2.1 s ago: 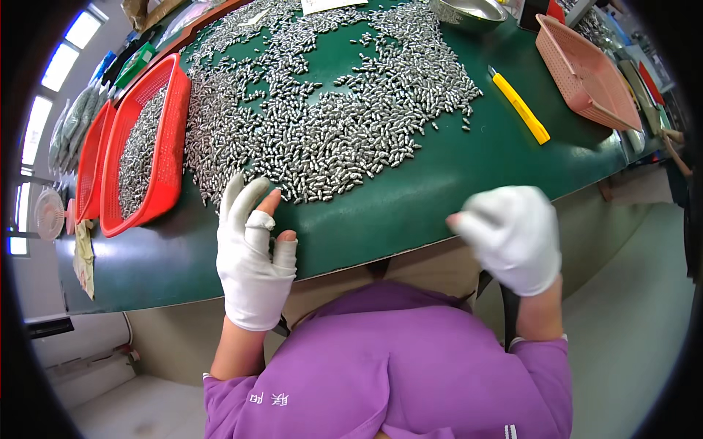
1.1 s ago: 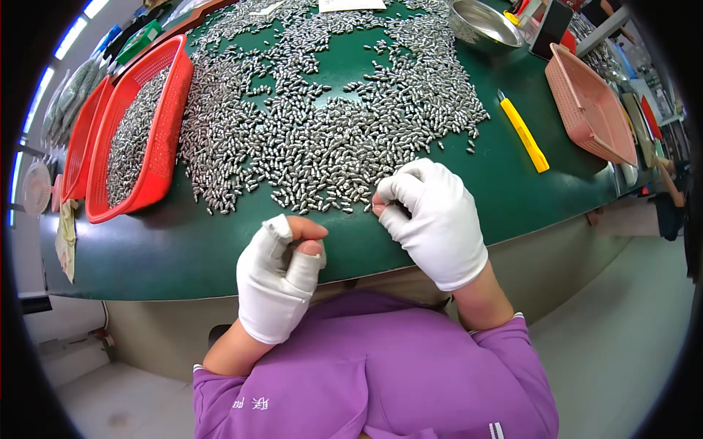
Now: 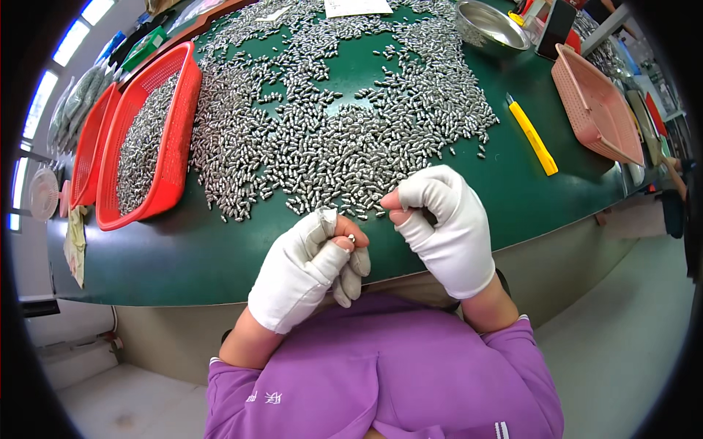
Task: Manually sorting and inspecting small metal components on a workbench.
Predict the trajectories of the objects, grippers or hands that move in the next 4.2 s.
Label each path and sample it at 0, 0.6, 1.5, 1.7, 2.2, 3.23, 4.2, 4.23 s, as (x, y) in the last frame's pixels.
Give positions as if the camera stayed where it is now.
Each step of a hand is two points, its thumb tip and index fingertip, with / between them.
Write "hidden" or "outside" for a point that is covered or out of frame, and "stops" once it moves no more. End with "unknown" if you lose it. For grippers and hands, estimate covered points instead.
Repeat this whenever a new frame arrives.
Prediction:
left hand: (349, 235)/(359, 239) (345, 232)/(358, 233) (328, 220)/(341, 240) (330, 222)/(340, 235) (328, 227)/(336, 213) (328, 214)/(334, 208) (344, 213)/(353, 217) (342, 211)/(354, 216)
right hand: (392, 210)/(394, 203) (388, 219)/(391, 210) (374, 221)/(377, 213) (374, 221)/(378, 215) (370, 222)/(373, 214) (370, 234)/(368, 226) (389, 183)/(380, 166) (388, 185)/(381, 170)

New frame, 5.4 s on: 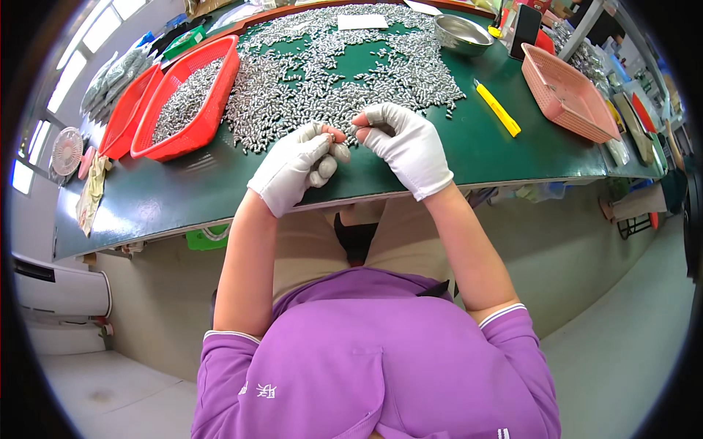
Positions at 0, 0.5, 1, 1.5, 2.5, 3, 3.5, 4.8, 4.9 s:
left hand: (330, 134)/(340, 138) (346, 142)/(349, 144) (331, 136)/(346, 144) (338, 136)/(345, 139) (338, 135)/(342, 142) (341, 135)/(342, 138) (339, 131)/(344, 138) (349, 140)/(353, 142) (349, 142)/(351, 141)
right hand: (358, 132)/(356, 124) (352, 142)/(345, 132) (383, 137)/(384, 133) (379, 134)/(381, 127) (375, 137)/(377, 133) (365, 130)/(366, 124) (362, 130)/(363, 124) (359, 136)/(358, 132) (356, 139)/(355, 134)

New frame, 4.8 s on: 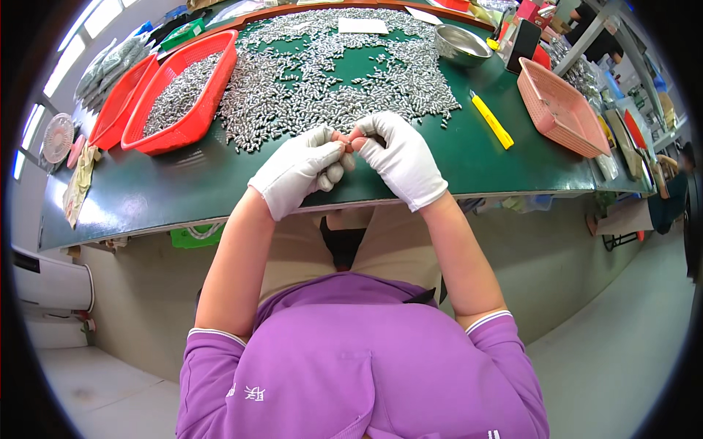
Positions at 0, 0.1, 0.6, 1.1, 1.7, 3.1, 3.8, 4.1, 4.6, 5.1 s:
yellow utility knife: (491, 121) (491, 121) (491, 121) (491, 121) (491, 121) (491, 121) (491, 121) (491, 121) (491, 121) (506, 105)
left hand: (344, 145)/(347, 147) (344, 147)/(346, 145) (342, 142)/(343, 145) (339, 143)/(342, 146) (342, 152)/(342, 147) (343, 150)/(340, 151) (235, 82)/(230, 70) (354, 158)/(349, 149) (338, 172)/(335, 165) (338, 181)/(336, 174)
right hand: (354, 141)/(354, 137) (351, 144)/(350, 139) (361, 137)/(361, 128) (363, 144)/(361, 129) (357, 145)/(360, 137) (373, 126)/(375, 122) (370, 135)/(370, 129) (361, 152)/(360, 144) (411, 127)/(413, 108) (511, 124)/(514, 121)

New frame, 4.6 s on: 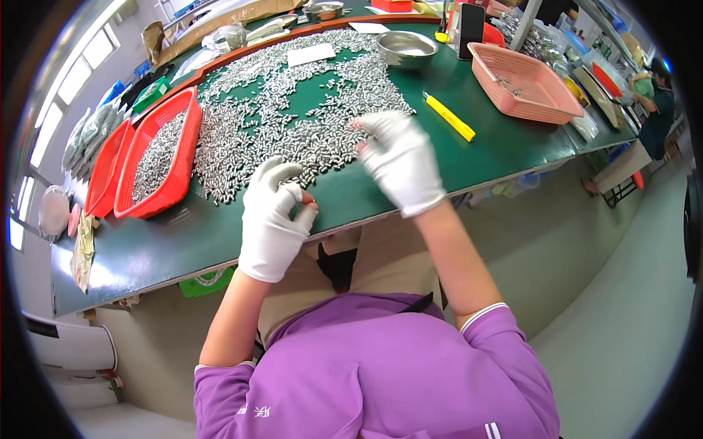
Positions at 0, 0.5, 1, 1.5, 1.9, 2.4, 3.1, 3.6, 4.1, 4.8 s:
yellow utility knife: (449, 117) (463, 95) (355, 228) (338, 231) (332, 225) (449, 113) (438, 119) stops
small silver metal part: (311, 206) (315, 208) (314, 214) (313, 213) (311, 211) (293, 192) hidden hidden hidden hidden
left hand: (308, 204)/(301, 199) (310, 212)/(305, 206) (302, 214)/(300, 210) (303, 216)/(298, 213) (302, 212)/(297, 211) (292, 193)/(289, 191) (294, 200)/(303, 190) (302, 217)/(305, 218) (298, 214)/(299, 212) (299, 217)/(298, 211)
right hand: (366, 145)/(363, 126) (472, 113)/(476, 109) (375, 248)/(357, 212) (364, 255)/(347, 221) (365, 248)/(340, 220) (458, 129)/(449, 108) (341, 166)/(344, 161) (315, 219)/(311, 209) (349, 160)/(347, 153) (349, 160)/(350, 154)

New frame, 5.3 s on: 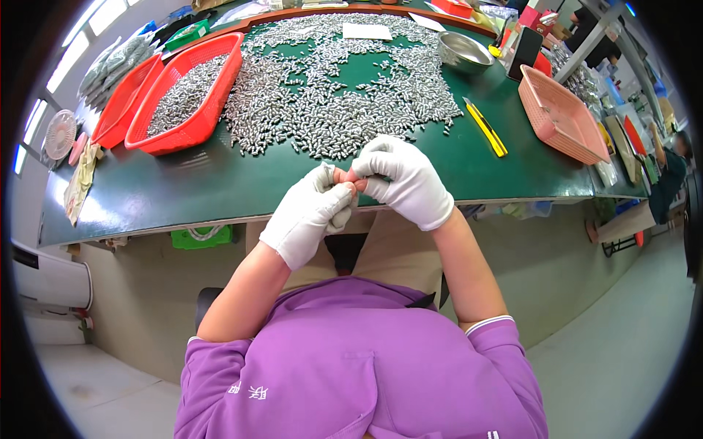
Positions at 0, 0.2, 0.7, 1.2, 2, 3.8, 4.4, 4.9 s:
left hand: (351, 184)/(352, 186) (350, 179)/(352, 184) (342, 175)/(352, 186) (343, 178)/(348, 180) (344, 174)/(353, 182) (334, 166)/(341, 163) (335, 163)/(344, 173) (336, 166)/(345, 172)
right hand: (358, 181)/(357, 172) (384, 141)/(382, 130) (390, 142)/(394, 137) (385, 144)/(388, 139) (396, 137)/(399, 130) (357, 158)/(358, 154) (375, 147)/(379, 144) (366, 151)/(367, 146)

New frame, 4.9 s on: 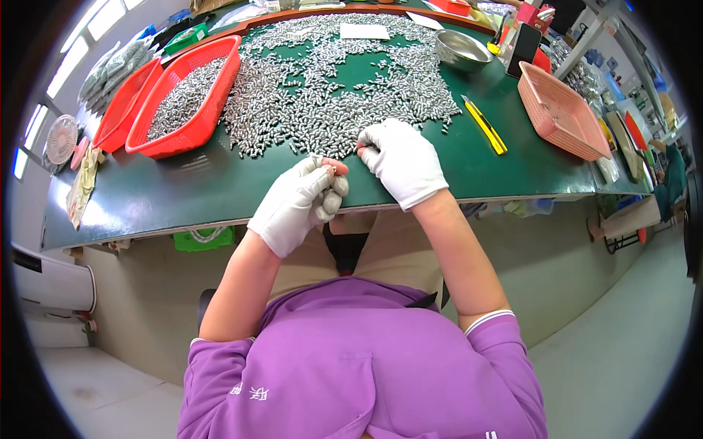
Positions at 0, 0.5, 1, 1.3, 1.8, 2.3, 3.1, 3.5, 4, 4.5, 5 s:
yellow utility knife: (484, 125) (484, 125) (484, 125) (484, 125) (484, 125) (484, 125) (484, 125) (484, 125) (488, 119) (491, 115) (372, 172)
small silver metal part: hidden hidden hidden hidden hidden hidden hidden (326, 165) (325, 169) (316, 163) (306, 162)
left hand: (332, 167)/(342, 172) (338, 170)/(342, 173) (334, 174)/(339, 173) (336, 175)/(343, 175) (336, 173)/(336, 170) (331, 169)/(337, 175) (328, 166)/(337, 172) (322, 162)/(334, 169) (322, 164)/(334, 169) (311, 157)/(330, 164) (299, 160)/(317, 159)
right hand: (363, 151)/(364, 146) (345, 169)/(343, 161) (347, 171)/(343, 162) (357, 155)/(356, 147) (355, 151)/(359, 146) (352, 158)/(347, 149) (372, 141)/(374, 138) (353, 172)/(342, 165) (445, 125)/(454, 105) (499, 130)/(508, 130) (408, 194)/(410, 176)

